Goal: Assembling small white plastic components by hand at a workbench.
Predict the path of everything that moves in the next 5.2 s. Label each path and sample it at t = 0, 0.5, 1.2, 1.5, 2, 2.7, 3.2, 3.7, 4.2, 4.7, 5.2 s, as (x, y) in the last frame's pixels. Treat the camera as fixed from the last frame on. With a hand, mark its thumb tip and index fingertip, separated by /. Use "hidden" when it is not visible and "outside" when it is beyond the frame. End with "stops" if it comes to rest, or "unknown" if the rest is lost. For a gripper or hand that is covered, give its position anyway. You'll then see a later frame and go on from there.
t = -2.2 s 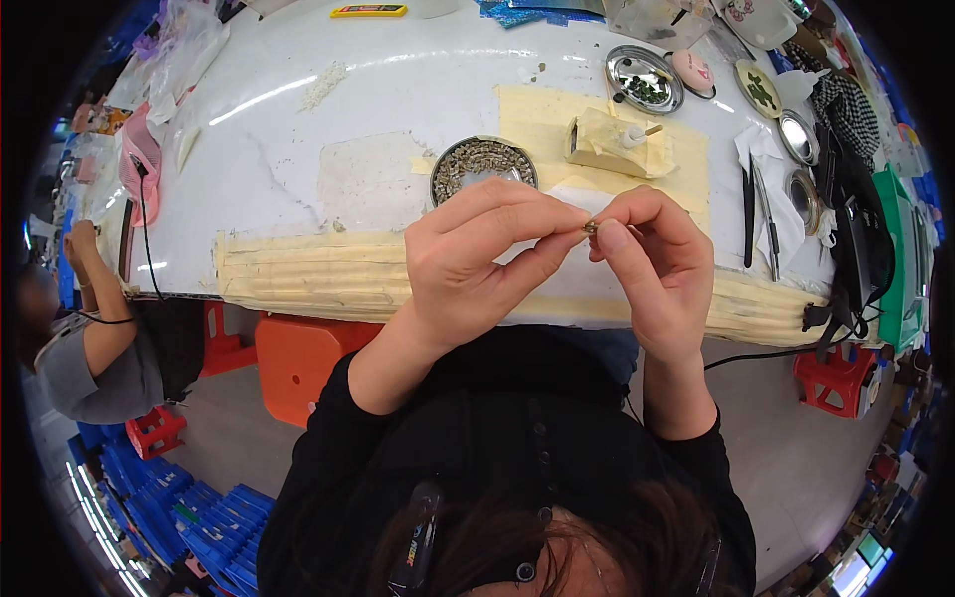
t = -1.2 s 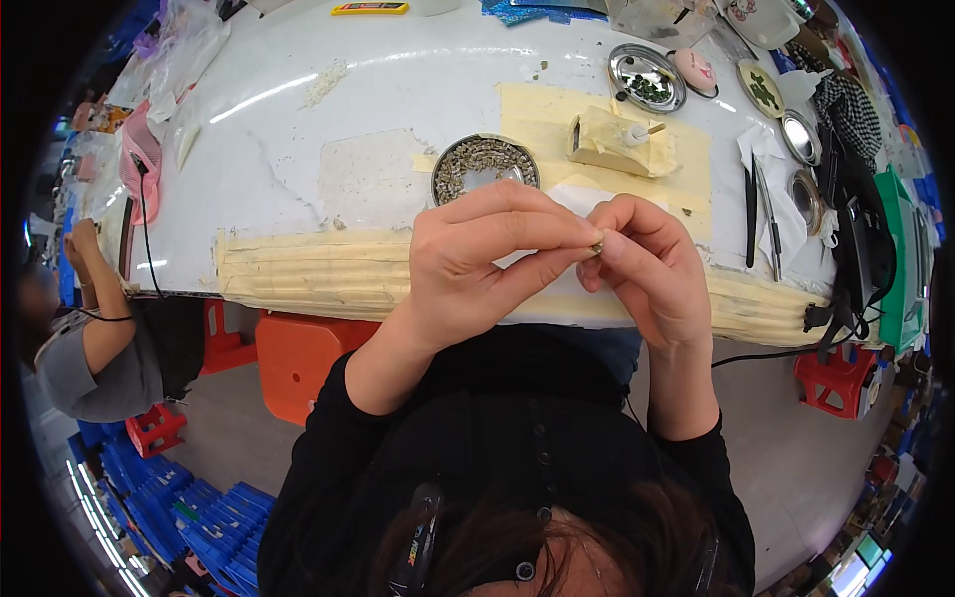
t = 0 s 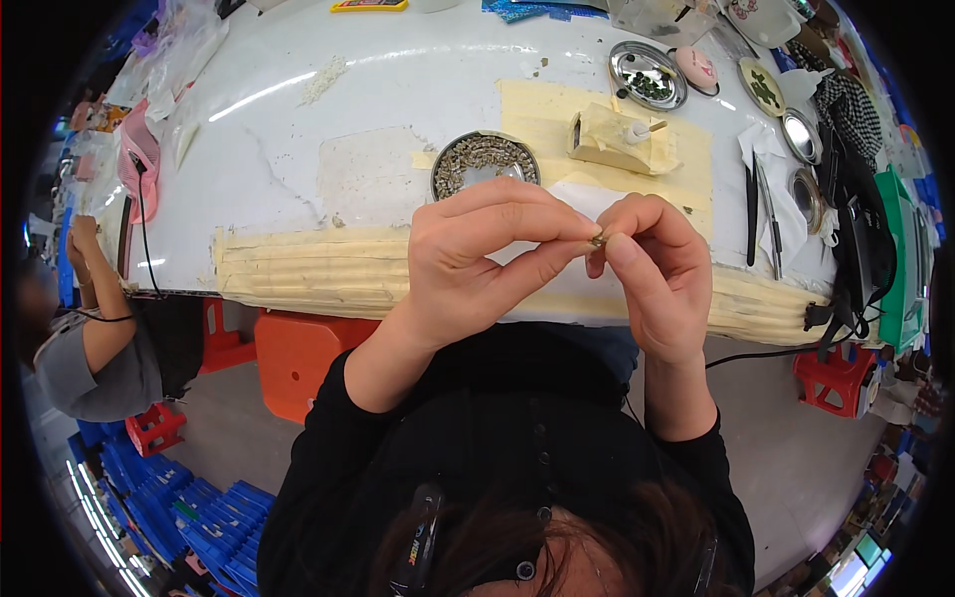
tiny gold and green jewelry piece: (598, 240) (598, 240) (600, 239) (603, 245) (596, 231) (598, 236) (599, 237) (597, 235) (588, 208) (582, 203) (590, 214)
left hand: (569, 244)/(580, 224) (568, 243)/(579, 221) (571, 243)/(587, 227) (573, 247)/(589, 231) (568, 232)/(579, 215) (566, 237)/(577, 220) (569, 240)/(580, 222) (569, 234)/(581, 217) (564, 214)/(570, 196) (554, 214)/(563, 193) (565, 220)/(577, 201)
right hand: (607, 245)/(604, 239) (621, 243)/(606, 238) (616, 237)/(596, 233) (613, 241)/(595, 236) (605, 236)/(592, 227) (610, 228)/(589, 227) (600, 240)/(591, 232) (603, 237)/(599, 228) (598, 240)/(600, 203) (609, 235)/(587, 191) (594, 230)/(598, 208)

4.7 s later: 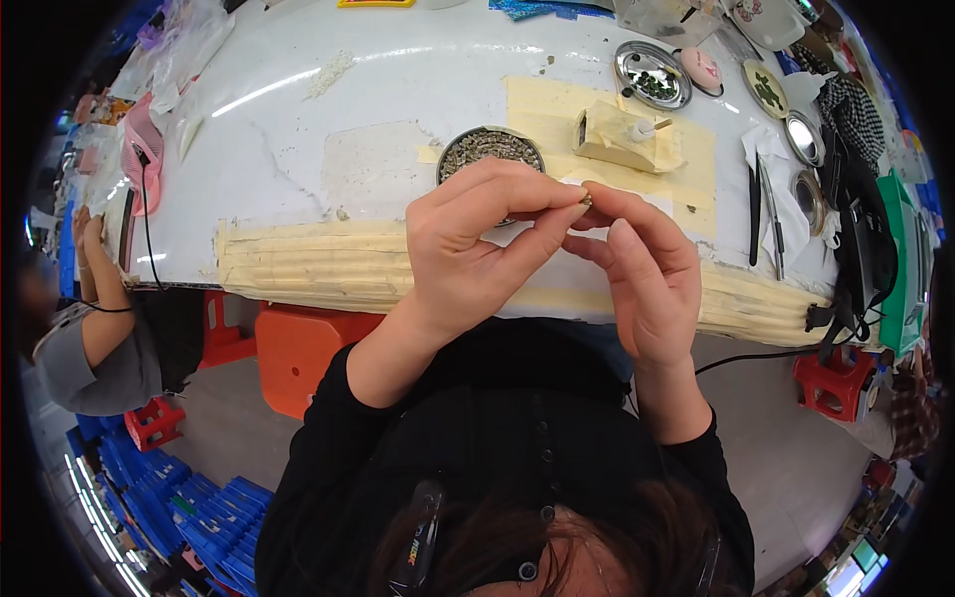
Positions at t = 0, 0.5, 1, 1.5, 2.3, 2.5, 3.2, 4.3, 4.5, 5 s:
tiny gold and green jewelry piece: (586, 199) (595, 210) (601, 220) (598, 215) (599, 215) (600, 220) (585, 198) stops
left hand: (558, 209)/(568, 188) (570, 216)/(582, 197) (576, 220)/(585, 205) (575, 220)/(583, 202) (575, 222)/(583, 203) (575, 221)/(586, 203) (560, 204)/(566, 189) stops
right hand: (613, 231)/(592, 187) (598, 226)/(602, 204) (615, 214)/(601, 207) (608, 221)/(604, 210) (606, 227)/(604, 214) (613, 218)/(596, 214) (611, 234)/(591, 181) (601, 242)/(590, 181) (631, 235)/(585, 184) (583, 246)/(594, 190)

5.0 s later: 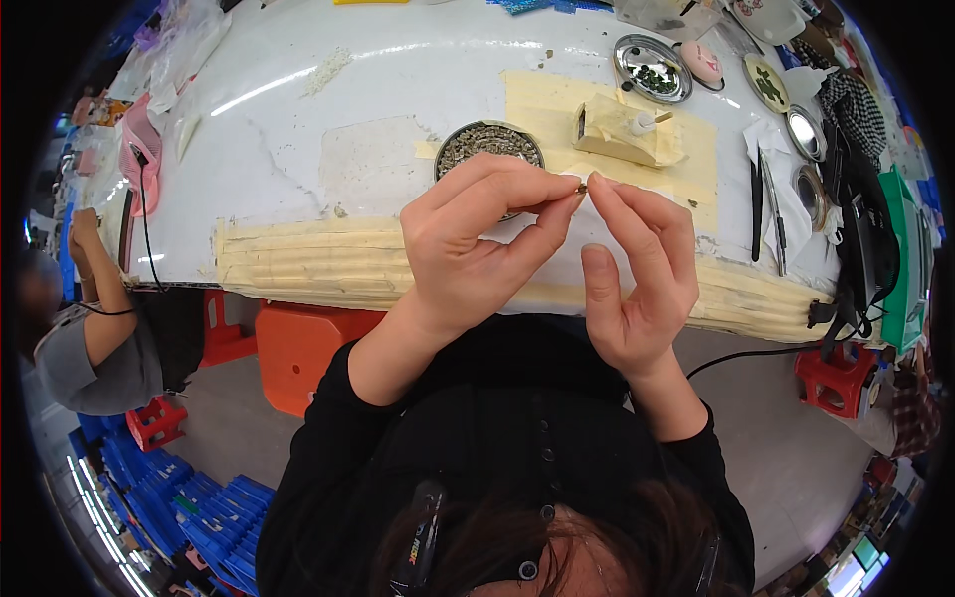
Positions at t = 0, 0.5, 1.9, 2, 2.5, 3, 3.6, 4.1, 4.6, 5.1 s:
tiny gold and green jewelry piece: (580, 190) (591, 198) (605, 212) (604, 213) (604, 214) (604, 213) (590, 197) (579, 198) stops
left hand: (562, 198)/(565, 180) (563, 206)/(572, 186) (579, 216)/(595, 200) (579, 218)/(594, 199) unknown
right hand: (583, 241)/(594, 184) (638, 210)/(587, 186) (618, 214)/(602, 209) (620, 211)/(600, 209) (620, 211)/(598, 205) (609, 221)/(603, 207) (597, 225)/(601, 184) (584, 235)/(588, 196) (601, 235)/(589, 176) (588, 238)/(595, 178)

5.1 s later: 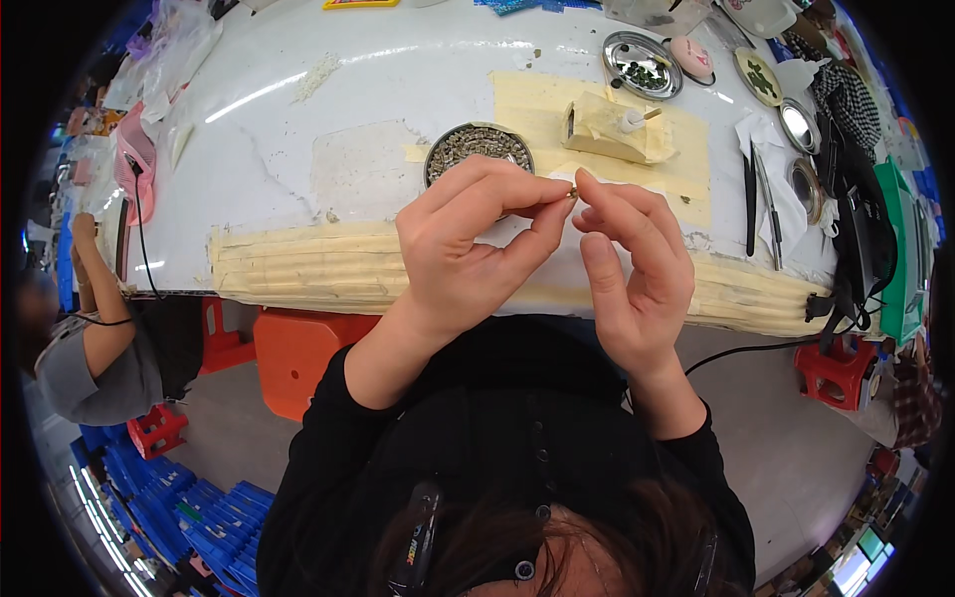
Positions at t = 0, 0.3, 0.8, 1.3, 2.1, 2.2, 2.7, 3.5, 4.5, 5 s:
tiny gold and green jewelry piece: (573, 193) (571, 192) (573, 194) (587, 207) (596, 215) (596, 215) (588, 197) (593, 199) (577, 198) (583, 200)
left hand: (551, 200)/(555, 185) (551, 200)/(556, 184) (554, 201)/(556, 186) (565, 212)/(571, 194) (573, 219)/(583, 201) (572, 217)/(584, 201) (566, 204)/(569, 188) (570, 208)/(575, 190) (562, 204)/(563, 188) (558, 208)/(563, 191)
right hand: (580, 238)/(585, 177) (577, 233)/(583, 187) (579, 242)/(581, 192) (587, 219)/(594, 208) (603, 211)/(591, 212) (602, 211)/(591, 208) (593, 220)/(597, 180) (596, 225)/(597, 186) (584, 224)/(589, 183) (599, 234)/(590, 188)

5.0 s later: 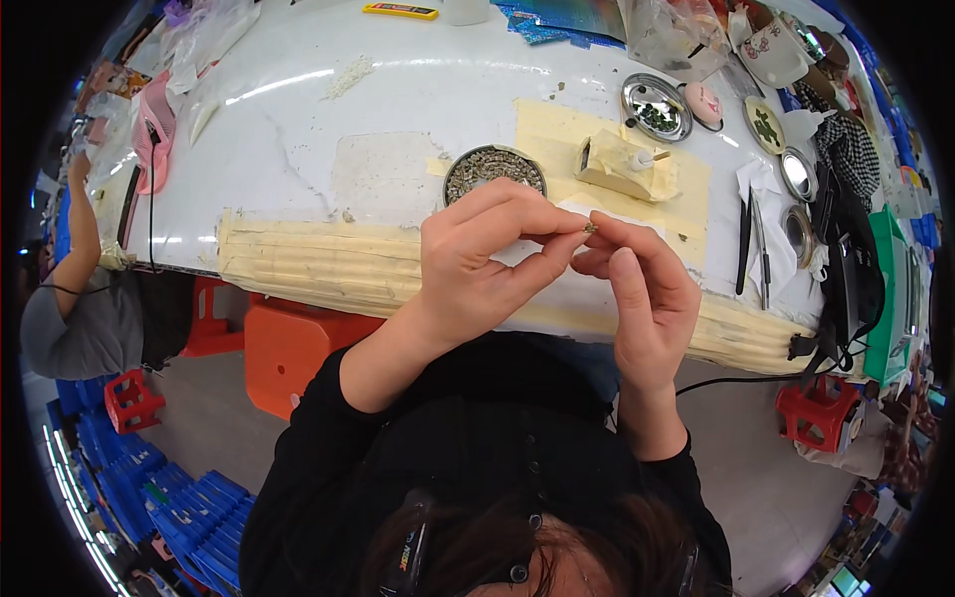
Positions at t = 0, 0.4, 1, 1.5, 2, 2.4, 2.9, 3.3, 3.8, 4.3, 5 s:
tiny gold and green jewelry piece: (589, 228) (587, 225) (590, 229) (600, 246) (597, 236) (595, 239) (600, 246) (601, 248) (599, 234) stops
left hand: (565, 234)/(572, 218) (566, 234)/(571, 216) (569, 235)/(575, 218) (575, 247)/(588, 233) (569, 237)/(584, 218) (573, 242)/(586, 219) (578, 248)/(592, 225) (579, 246)/(593, 229) (575, 237)/(588, 220) stops
right hand: (601, 262)/(597, 218) (592, 257)/(599, 218) (610, 261)/(600, 220) (602, 258)/(594, 234) (591, 247)/(601, 228) (592, 248)/(600, 233) (597, 248)/(603, 243) (602, 253)/(600, 244) (611, 256)/(617, 231) (610, 255)/(608, 227) (598, 258)/(608, 224)

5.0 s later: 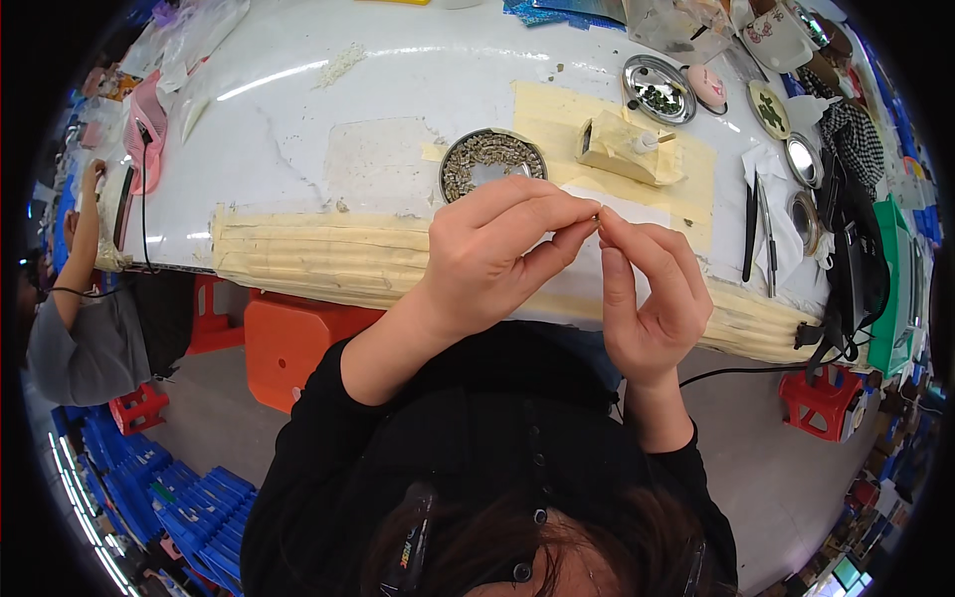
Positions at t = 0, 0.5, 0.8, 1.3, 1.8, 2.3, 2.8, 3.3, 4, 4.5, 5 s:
tiny gold and green jewelry piece: (597, 216) (596, 216) (597, 215) (595, 215) (594, 220) (605, 231) (637, 244) (642, 261) (623, 277) (622, 276) (614, 272)
right hand: (601, 244)/(611, 209) (598, 242)/(609, 202) (598, 252)/(603, 207) (595, 250)/(609, 212) (588, 259)/(611, 215) (596, 276)/(626, 231) (636, 278)/(665, 250) (643, 260)/(652, 255) (630, 277)/(629, 274) (627, 275)/(620, 276) (619, 268)/(626, 266)

